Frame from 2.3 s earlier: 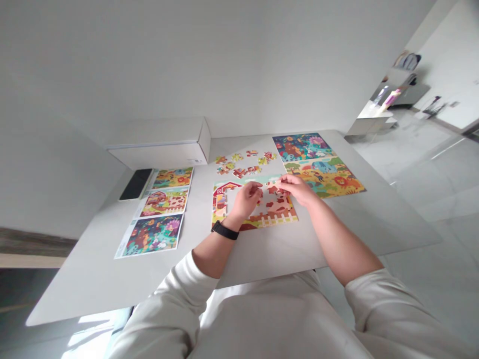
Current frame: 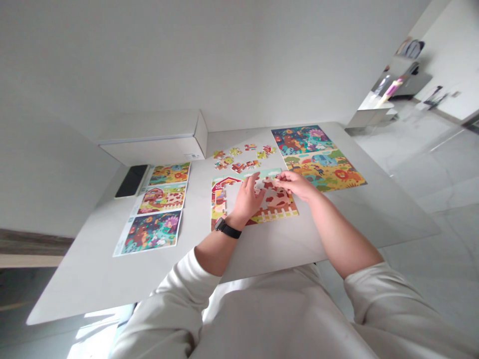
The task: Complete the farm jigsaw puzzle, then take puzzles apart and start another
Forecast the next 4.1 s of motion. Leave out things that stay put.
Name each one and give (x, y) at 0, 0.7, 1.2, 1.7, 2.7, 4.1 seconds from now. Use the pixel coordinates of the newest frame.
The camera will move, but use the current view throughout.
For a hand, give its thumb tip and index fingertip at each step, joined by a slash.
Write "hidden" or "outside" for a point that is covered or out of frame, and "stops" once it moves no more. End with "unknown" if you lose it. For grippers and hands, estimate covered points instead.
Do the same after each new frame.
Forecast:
left hand: (262, 191)/(261, 176) (261, 185)/(260, 182) (261, 191)/(263, 180) (257, 192)/(262, 185) (269, 200)/(273, 198) (256, 191)/(263, 187)

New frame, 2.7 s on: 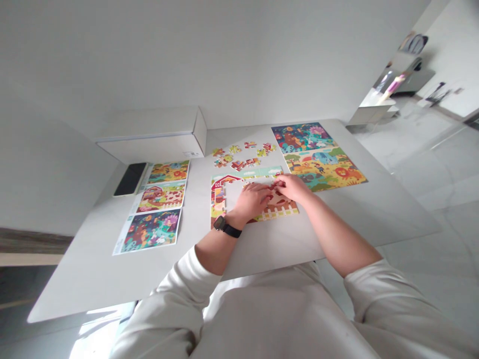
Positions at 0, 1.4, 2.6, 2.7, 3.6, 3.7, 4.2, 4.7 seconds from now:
cream, red and green jigsaw piece: (269, 191) (266, 189) (261, 190) (261, 190) (261, 191) (261, 191) (260, 192) (256, 191)
left hand: (269, 198)/(273, 196) (256, 189)/(263, 185) (252, 196)/(256, 189) (254, 196)/(259, 190) (259, 201)/(264, 198) (258, 202)/(264, 198) (254, 197)/(261, 189) (222, 194)/(224, 184)

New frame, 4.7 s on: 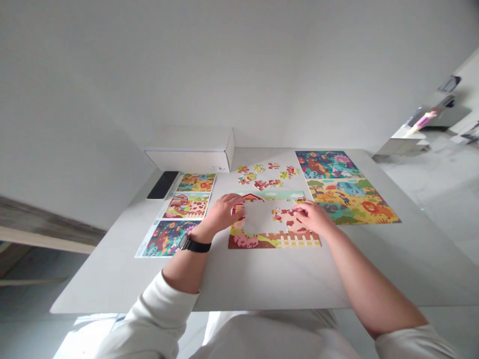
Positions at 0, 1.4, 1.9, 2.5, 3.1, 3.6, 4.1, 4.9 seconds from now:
lime green and cream jigsaw piece: hidden (250, 177) (250, 177) (250, 177) (250, 177) (249, 176) (258, 185) (280, 209)
left hand: (243, 212)/(246, 202) (243, 221)/(244, 198) (239, 203)/(243, 202) (240, 205)/(245, 203) (234, 197)/(237, 194) (232, 195)/(236, 193) (236, 196)/(239, 193) (273, 209)/(268, 204)
right hand: (296, 213)/(293, 212) (300, 225)/(295, 208) (303, 209)/(300, 204) (304, 200)/(299, 201) (265, 173)/(260, 171) (251, 179)/(245, 173) unknown

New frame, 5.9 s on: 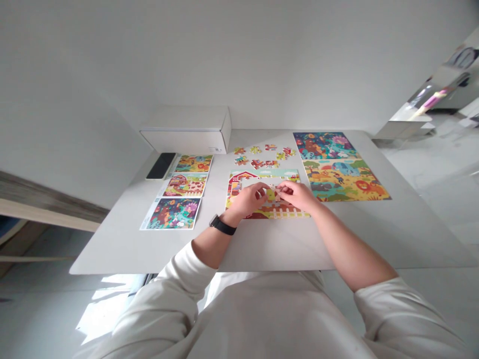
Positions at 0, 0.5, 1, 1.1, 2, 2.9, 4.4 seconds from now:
left hand: (265, 197)/(268, 190) (264, 201)/(268, 194) (265, 200)/(270, 193) (265, 201)/(270, 193) (266, 201)/(270, 197) (264, 201)/(271, 195) (236, 210)/(240, 182)
right hand: (278, 194)/(277, 191) (279, 199)/(277, 196) (280, 199)/(277, 196) (280, 199)/(277, 195) (280, 199)/(277, 198) (281, 196)/(276, 193) (292, 205)/(289, 186)

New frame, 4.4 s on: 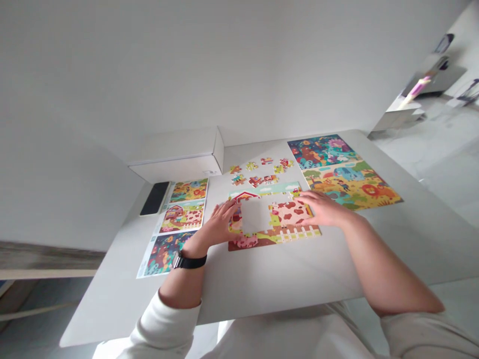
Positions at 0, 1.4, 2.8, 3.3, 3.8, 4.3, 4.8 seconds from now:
red barn jigsaw piece: (255, 182) (255, 182) (254, 177) (255, 170) (249, 207) stops
left hand: (241, 235)/(241, 204) (223, 204)/(225, 195) (225, 206)/(228, 194) (228, 205)/(229, 194) (245, 207)/(243, 212) (242, 203)/(240, 210) (240, 203)/(238, 209)
right hand: (300, 222)/(293, 201) (286, 192)/(283, 189) (255, 182)/(252, 176) (255, 177)/(250, 169) (250, 208)/(248, 198) (257, 213)/(253, 210) (258, 211)/(252, 208)

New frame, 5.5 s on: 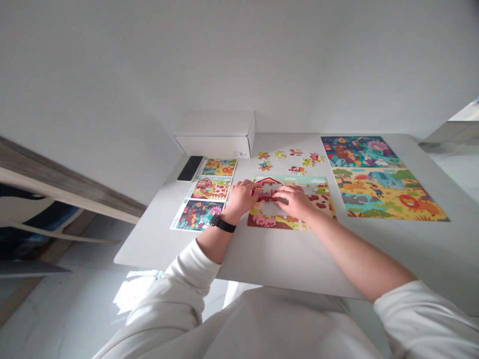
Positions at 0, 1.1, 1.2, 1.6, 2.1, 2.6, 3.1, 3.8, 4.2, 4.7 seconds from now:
left hand: (258, 191)/(259, 188) (260, 194)/(260, 190) (259, 192)/(260, 190) (260, 193)/(259, 189) (261, 196)/(259, 190) (249, 188)/(257, 183) stops
right hand: (276, 201)/(271, 199) (276, 202)/(271, 202) (276, 202)/(271, 202) (276, 201)/(271, 201) (275, 202)/(270, 201) (289, 183)/(284, 177) (326, 161)/(325, 157) (336, 178)/(334, 177) (321, 170)/(316, 168) (283, 155)/(280, 154)

